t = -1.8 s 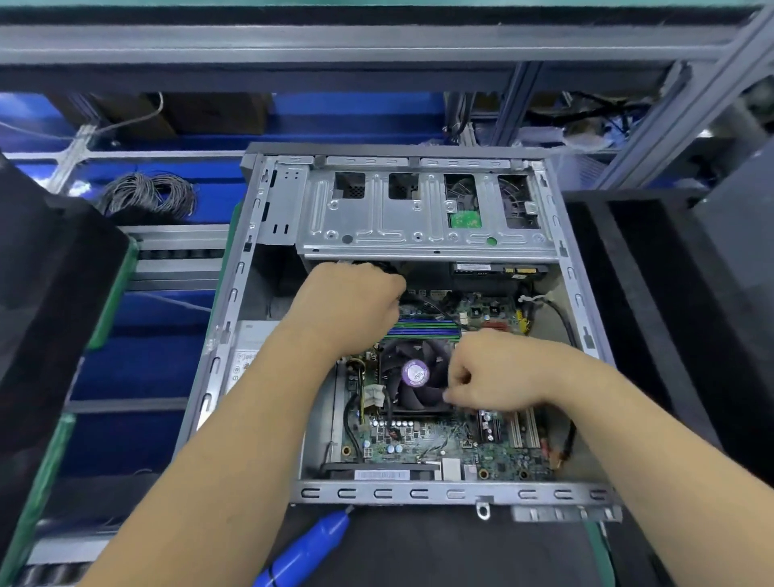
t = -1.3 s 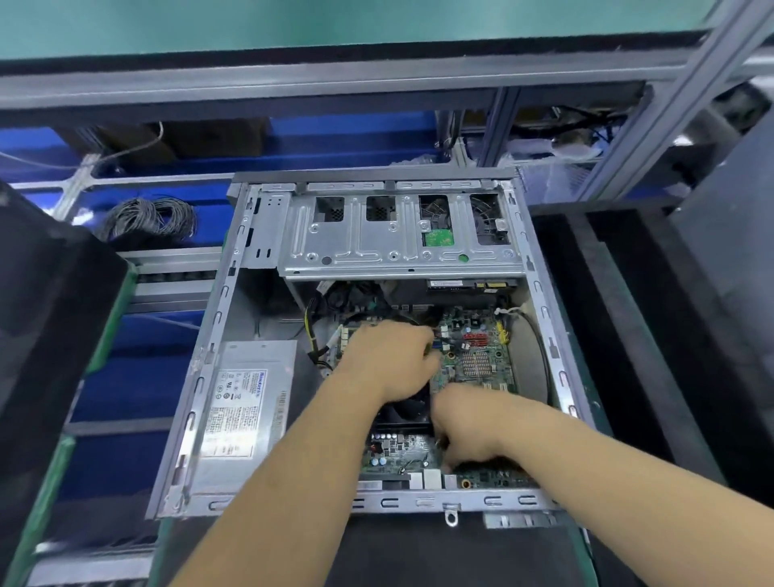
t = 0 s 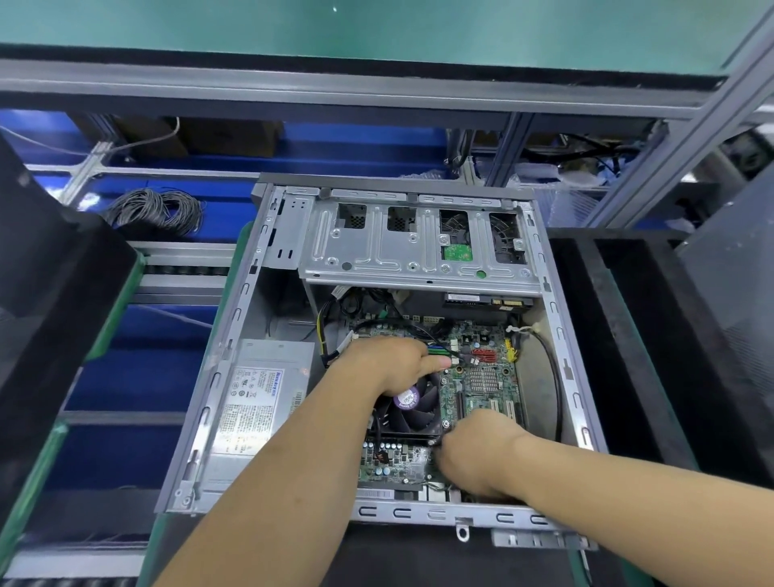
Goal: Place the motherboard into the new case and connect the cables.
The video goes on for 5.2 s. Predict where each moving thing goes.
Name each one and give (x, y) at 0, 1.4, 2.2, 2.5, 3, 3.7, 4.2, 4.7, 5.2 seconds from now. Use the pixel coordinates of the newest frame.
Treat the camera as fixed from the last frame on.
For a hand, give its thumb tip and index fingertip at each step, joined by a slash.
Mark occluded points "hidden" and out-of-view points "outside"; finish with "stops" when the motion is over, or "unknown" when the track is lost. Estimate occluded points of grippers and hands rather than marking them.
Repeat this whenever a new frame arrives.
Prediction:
black cable with orange connector: (559, 387) (559, 387) (559, 387) (559, 387) (559, 387) (559, 387) (554, 374) (511, 413) (528, 440)
left hand: (446, 358)/(412, 373) (446, 356)/(410, 373) (448, 359)/(412, 376) (453, 360)/(426, 356) (454, 394)/(456, 349) (444, 395)/(455, 348) (452, 375)/(434, 382) (447, 372)/(436, 378) (451, 368)/(433, 376)
right hand: (460, 455)/(457, 455) (470, 459)/(472, 463) (459, 450)/(449, 446) (454, 454)/(460, 456) (452, 458)/(453, 456) (470, 453)/(458, 446) (532, 468)/(531, 454) (447, 433)/(490, 435) (504, 361)/(495, 354)

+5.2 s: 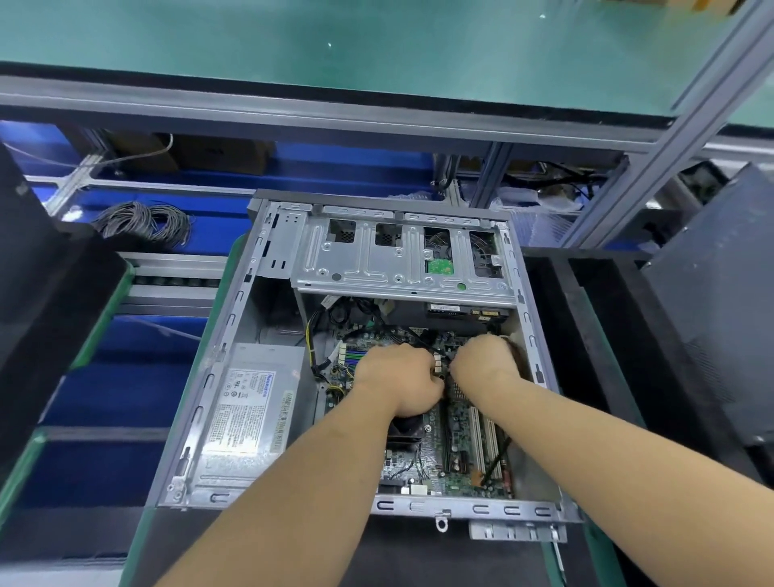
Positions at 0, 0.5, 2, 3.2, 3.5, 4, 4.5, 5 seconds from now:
black cable with orange connector: (505, 445) (513, 438) (508, 437) (525, 375) (529, 379) (526, 383) (525, 388) (525, 390)
right hand: (484, 370)/(476, 365) (480, 364)/(467, 360) (481, 349)/(470, 329) (475, 386)/(474, 351) (479, 374)/(484, 358) (486, 346)/(476, 357) (480, 340)/(475, 346) (483, 345)/(475, 349)

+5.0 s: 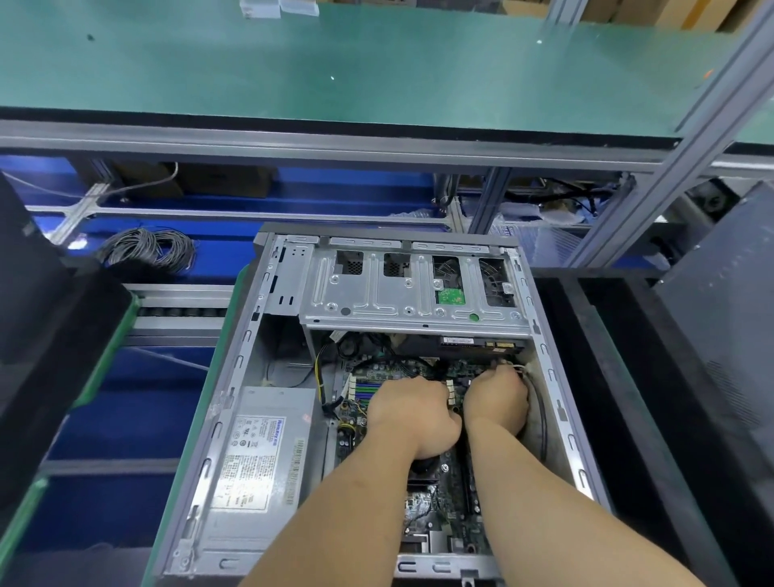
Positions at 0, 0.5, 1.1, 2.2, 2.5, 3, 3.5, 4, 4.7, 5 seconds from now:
black and yellow power cable bundle: (358, 353) (358, 353) (358, 353) (403, 364) (397, 373) (391, 378) (380, 339) (435, 346) (331, 301) (265, 282)
left hand: (449, 413)/(433, 418) (452, 414)/(435, 414) (443, 400)/(431, 410) (392, 373)/(377, 355) (392, 420)/(376, 388) (380, 423)/(370, 410) (371, 362)/(352, 316) (432, 359)/(437, 302) (302, 320)/(315, 284) (255, 270)/(268, 273)
right hand: (496, 374)/(488, 378) (496, 374)/(484, 365) (466, 371)/(466, 386) (427, 364)/(438, 392) (406, 384)/(396, 336) (405, 422)/(416, 383) (430, 382)/(441, 411) (453, 316)/(500, 370) (425, 368)/(428, 370) (419, 354)/(420, 335)

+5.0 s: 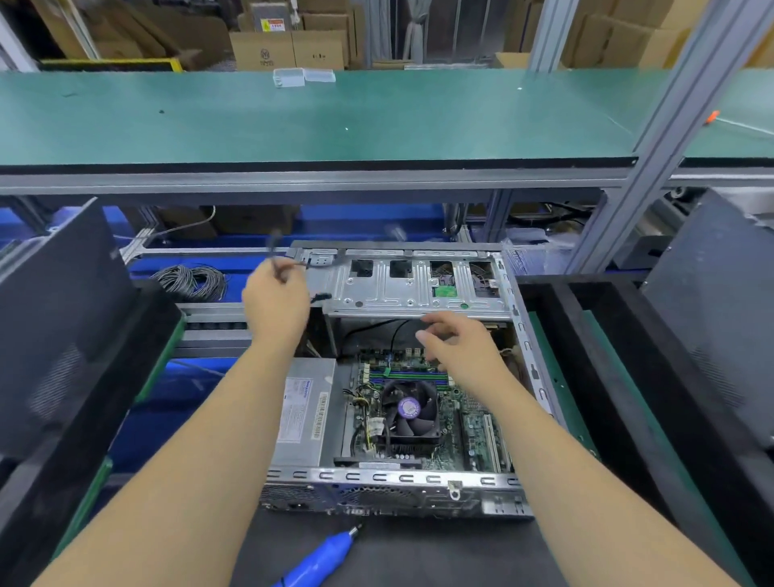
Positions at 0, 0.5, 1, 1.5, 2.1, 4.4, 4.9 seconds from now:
black and yellow power cable bundle: (296, 281) (337, 271) (360, 298) (339, 301) (340, 298) (334, 298) (330, 292)
left hand: (289, 271)/(299, 274) (352, 266)/(340, 249) (350, 292)/(360, 275) (372, 347)/(375, 347) (352, 322)/(359, 332) (347, 315)/(350, 321) (343, 310)/(345, 315)
right hand: (418, 333)/(418, 319) (407, 343)/(402, 349) (385, 384)/(381, 374) (363, 414)/(363, 385) (371, 408)/(360, 403) unknown

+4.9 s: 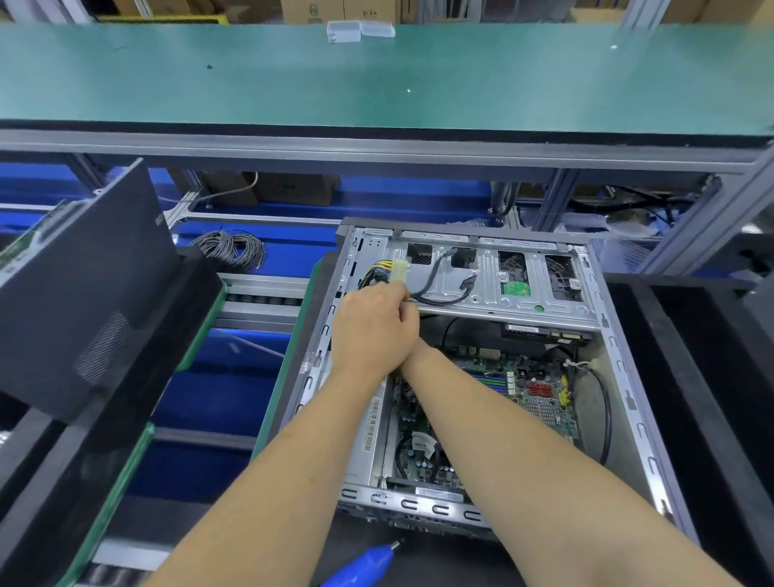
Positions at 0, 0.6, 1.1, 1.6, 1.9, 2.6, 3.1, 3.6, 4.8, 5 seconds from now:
left hand: (400, 302)/(401, 308) (398, 302)/(398, 303) (351, 287)/(366, 276) (356, 287)/(370, 285) (356, 287)/(369, 286) (370, 288)/(371, 275) (372, 284)/(381, 278) (419, 314)/(416, 319) (428, 348)/(416, 359) (426, 341)/(419, 349)

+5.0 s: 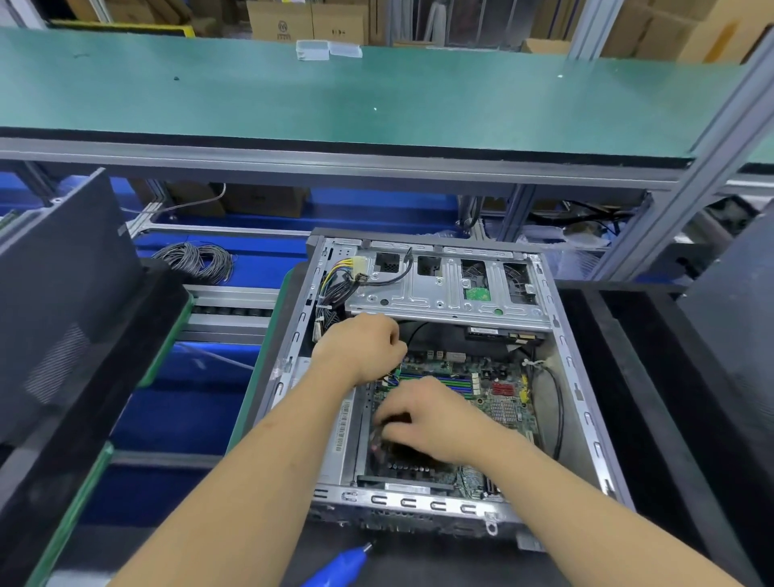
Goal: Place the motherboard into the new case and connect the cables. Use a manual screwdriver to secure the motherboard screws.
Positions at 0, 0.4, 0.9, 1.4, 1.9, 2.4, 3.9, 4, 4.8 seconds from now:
long screwdriver with orange and black handle: hidden hidden hidden hidden (625, 579) (565, 455) (368, 100) (373, 101) (412, 87)
left hand: (395, 345)/(388, 354) (397, 337)/(389, 345) (391, 327)/(382, 343) (399, 332)/(391, 342) (575, 370)/(567, 364) (582, 372)/(586, 357) (367, 351)/(356, 373) stops
right hand: (379, 430)/(372, 435) (382, 392)/(389, 393) (381, 417)/(376, 417) (389, 395)/(399, 408) (631, 364)/(614, 380) (540, 387)/(549, 389) (442, 62)/outside (451, 55)/outside (469, 42)/outside

